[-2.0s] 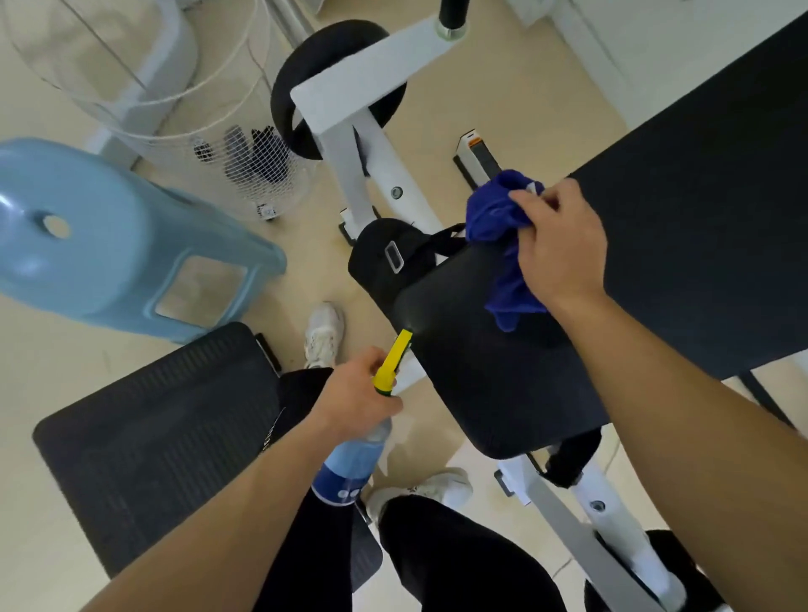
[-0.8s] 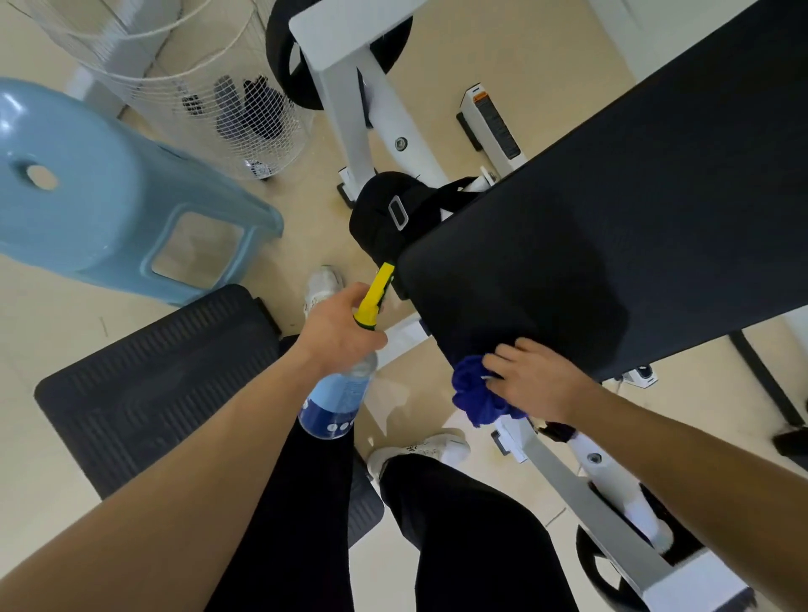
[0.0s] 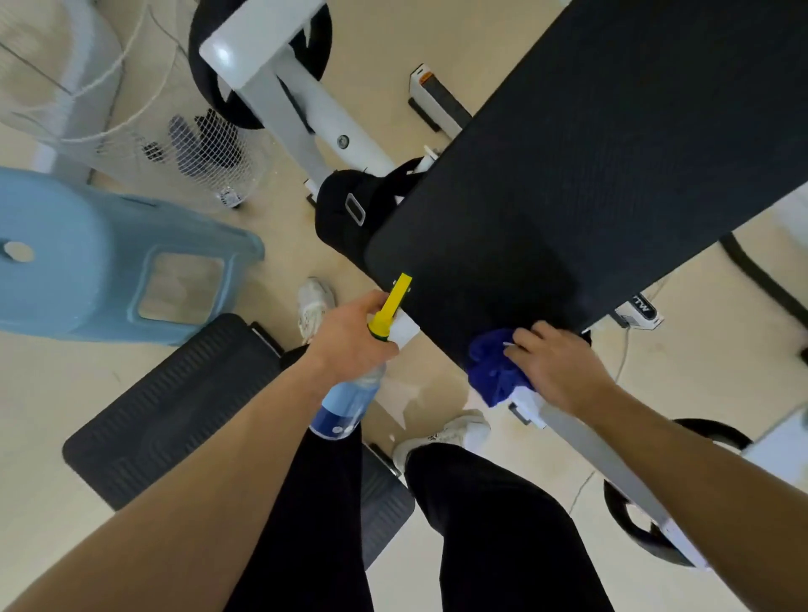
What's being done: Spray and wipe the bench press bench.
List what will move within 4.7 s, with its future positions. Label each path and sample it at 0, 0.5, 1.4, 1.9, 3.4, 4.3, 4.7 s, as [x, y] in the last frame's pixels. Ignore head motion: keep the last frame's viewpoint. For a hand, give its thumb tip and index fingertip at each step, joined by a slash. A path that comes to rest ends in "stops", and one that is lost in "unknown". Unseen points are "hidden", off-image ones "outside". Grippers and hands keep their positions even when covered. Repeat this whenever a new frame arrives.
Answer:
blue spray bottle with yellow nozzle: [357, 376] [403, 409] [494, 463] [451, 418] [349, 231] [322, 277] [289, 273]
dark blue cloth: [496, 366] [484, 359] [675, 368] [598, 333] [435, 284] [448, 187] [406, 181]
left hand: [392, 346]/[396, 309] [445, 384]/[462, 351] [534, 439]/[540, 421] [489, 397]/[505, 379] [396, 259]/[440, 244] [364, 251]/[378, 222] [318, 239]/[324, 205]
right hand: [536, 370]/[519, 353] [504, 391]/[503, 372] [687, 376]/[684, 369] [571, 346]/[581, 343] [459, 288]/[452, 294] [473, 189]/[496, 177] [374, 234]/[372, 227]

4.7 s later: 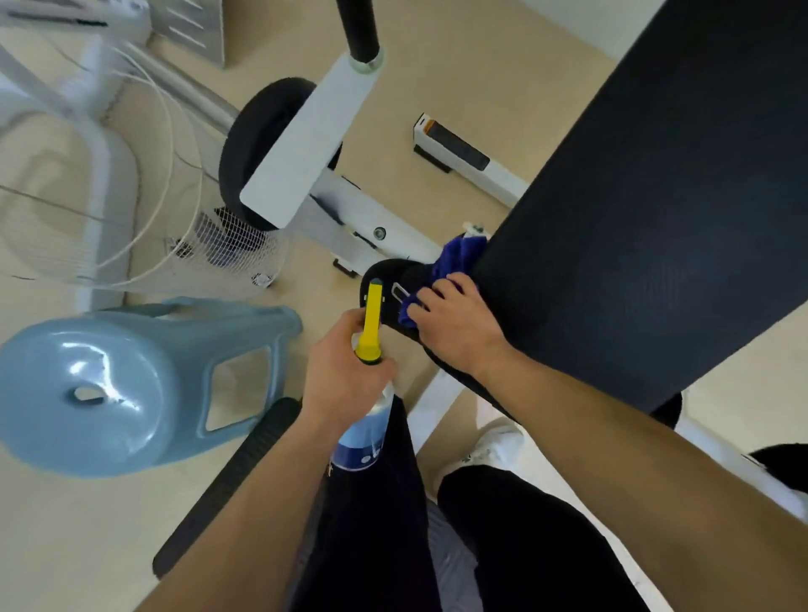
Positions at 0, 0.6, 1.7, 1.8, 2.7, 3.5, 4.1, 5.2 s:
blue spray bottle with yellow nozzle: [364, 406] [376, 423] [383, 429] [391, 419] [514, 193] outside outside [523, 79]
dark blue cloth: [448, 268] [434, 324] [521, 379] [515, 324] [757, 40] outside outside outside
left hand: [383, 362]/[383, 328] [396, 377]/[387, 344] [416, 379]/[408, 344] [428, 371]/[420, 335] [569, 155]/[586, 113] outside outside [589, 39]/[597, 8]
right hand: [427, 327]/[421, 319] [459, 364]/[468, 352] [547, 400]/[505, 379] [548, 345]/[504, 319] [773, 82]/[789, 5] outside outside outside

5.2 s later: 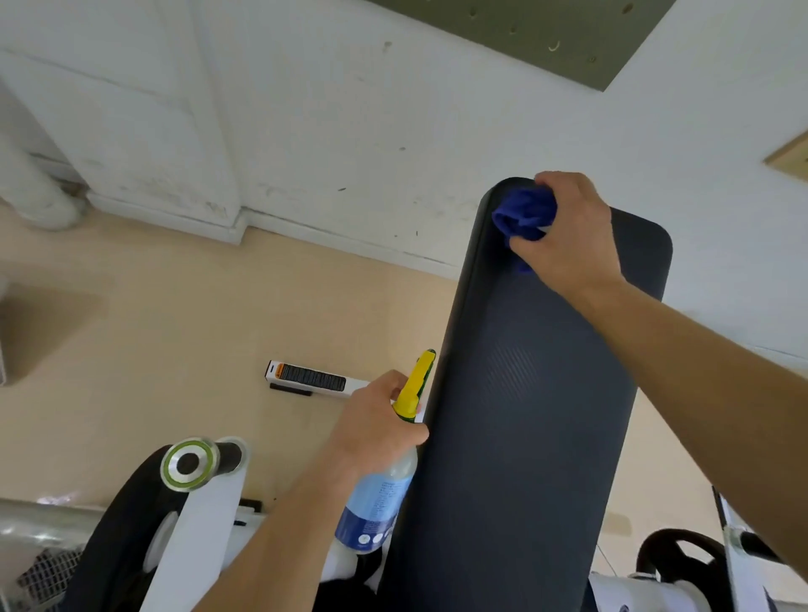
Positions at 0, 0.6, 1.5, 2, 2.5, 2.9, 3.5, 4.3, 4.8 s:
blue spray bottle with yellow nozzle: [385, 469] [360, 493] [376, 607] outside outside outside outside outside outside
dark blue cloth: [524, 217] [419, 405] [503, 313] [426, 478] [409, 474] [401, 525] [401, 610] outside [543, 482]
left hand: [418, 423]/[415, 405] [387, 451]/[401, 417] [409, 550]/[408, 524] [375, 562]/[378, 537] outside/[370, 578] outside outside outside outside/[470, 594]
right hand: [517, 236]/[527, 190] [431, 424]/[441, 403] [499, 330]/[506, 310] [400, 551]/[400, 512] [391, 498]/[411, 471] [419, 538]/[403, 507] outside outside [559, 532]/[536, 486]

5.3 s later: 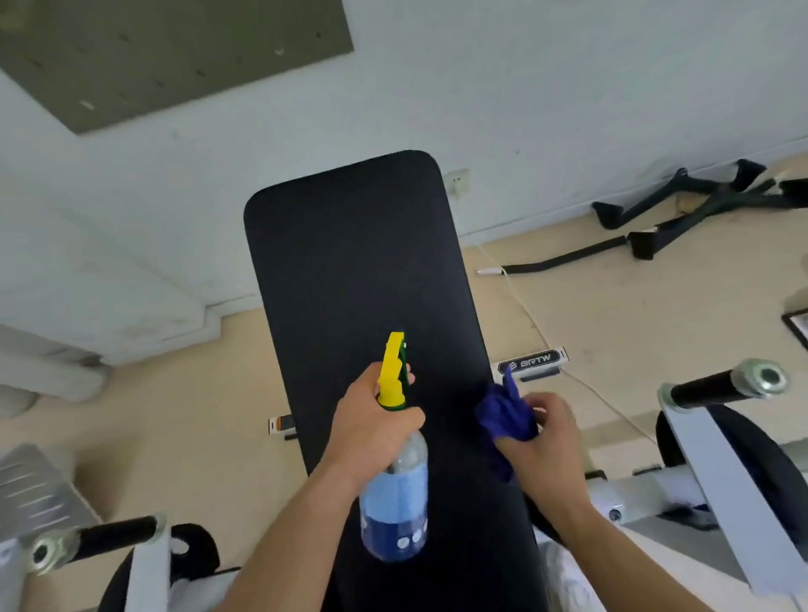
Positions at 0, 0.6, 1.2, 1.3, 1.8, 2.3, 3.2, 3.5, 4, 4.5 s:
blue spray bottle with yellow nozzle: [394, 464] [494, 303] [478, 308] [473, 309] [457, 313] [470, 364] [467, 401] [460, 392] [493, 399] [530, 488]
dark blue cloth: [505, 420] [530, 221] [431, 158] [442, 184] [421, 153] [504, 331] [462, 274] [468, 270] [509, 376] [516, 282]
left hand: [418, 417]/[419, 380] [507, 254]/[489, 243] [495, 260]/[478, 247] [488, 264]/[466, 257] [471, 267]/[460, 245] [486, 322]/[482, 298] [471, 355]/[466, 327] [467, 347]/[461, 321] [505, 357]/[502, 334] [529, 432]/[519, 417]
right hand: [494, 434]/[517, 402] [556, 197]/[543, 195] [434, 160]/[420, 165] [438, 204]/[434, 186] [430, 158]/[428, 139] [509, 329]/[500, 310] [465, 295]/[457, 271] [476, 275]/[466, 255] [508, 382]/[511, 385] [518, 279]/[514, 286]

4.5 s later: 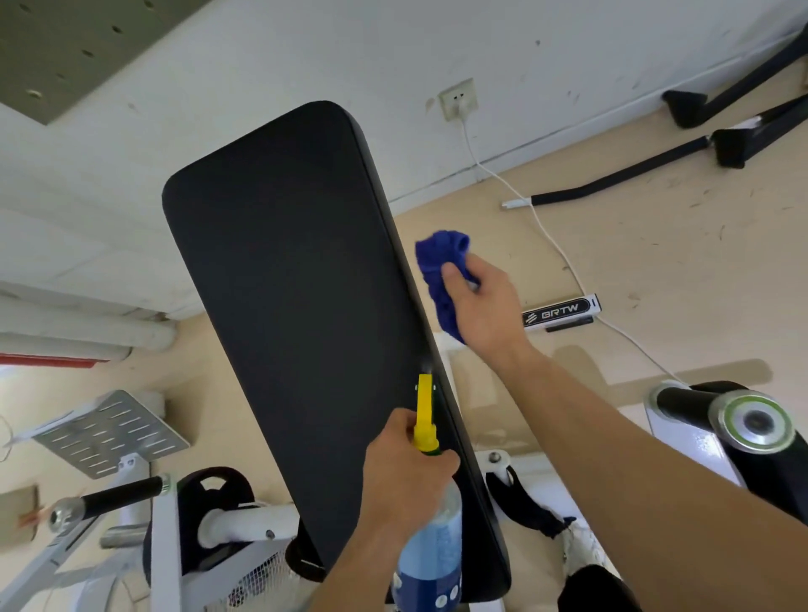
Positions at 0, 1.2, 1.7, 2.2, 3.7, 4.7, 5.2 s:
blue spray bottle with yellow nozzle: [428, 520] [400, 554] [384, 586] [365, 541] [398, 584] outside outside
dark blue cloth: [443, 271] [485, 494] [461, 380] [475, 487] [509, 561] [565, 610] [495, 545]
left hand: [446, 452]/[435, 435] [438, 501]/[436, 473] [428, 533]/[420, 517] [398, 491]/[397, 462] [432, 540]/[436, 503] outside outside/[432, 586]
right hand: [448, 267]/[438, 279] [508, 523]/[496, 481] [475, 391]/[483, 355] [477, 519]/[477, 486] [505, 584]/[507, 591] outside [487, 592]/[490, 566]

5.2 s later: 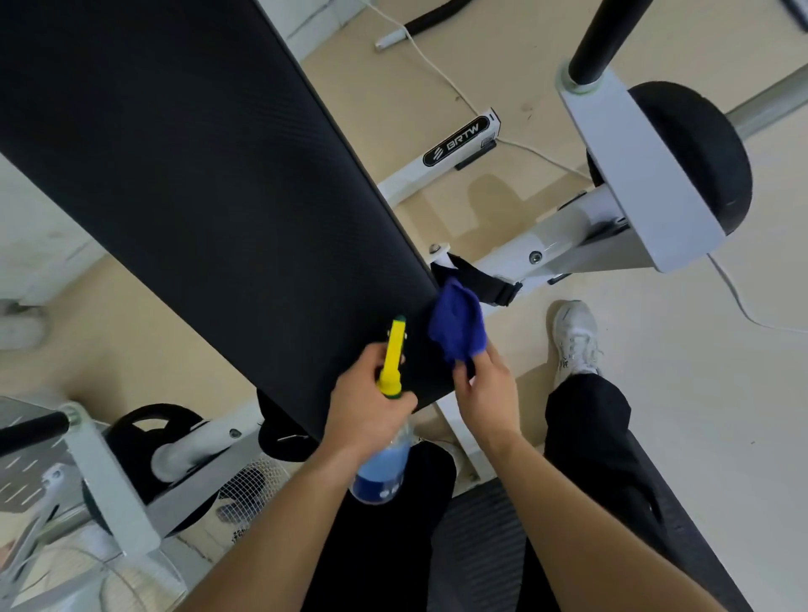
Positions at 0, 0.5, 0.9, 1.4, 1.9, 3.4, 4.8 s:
blue spray bottle with yellow nozzle: [383, 435] [386, 412] [405, 398] [509, 259] [506, 257] [534, 235] [488, 222]
dark blue cloth: [457, 322] [428, 250] [493, 363] [751, 155] [650, 19] [616, 51] [599, 24]
left hand: [407, 395]/[405, 363] [414, 370]/[410, 333] [434, 357]/[435, 318] [547, 213]/[552, 162] [542, 208]/[532, 186] [554, 188]/[547, 167] [514, 176]/[501, 154]
right hand: [461, 362]/[458, 342] [408, 287]/[401, 284] [494, 369]/[500, 366] [771, 192]/outside [579, 46]/[630, 13] [653, 29]/[627, 47] outside

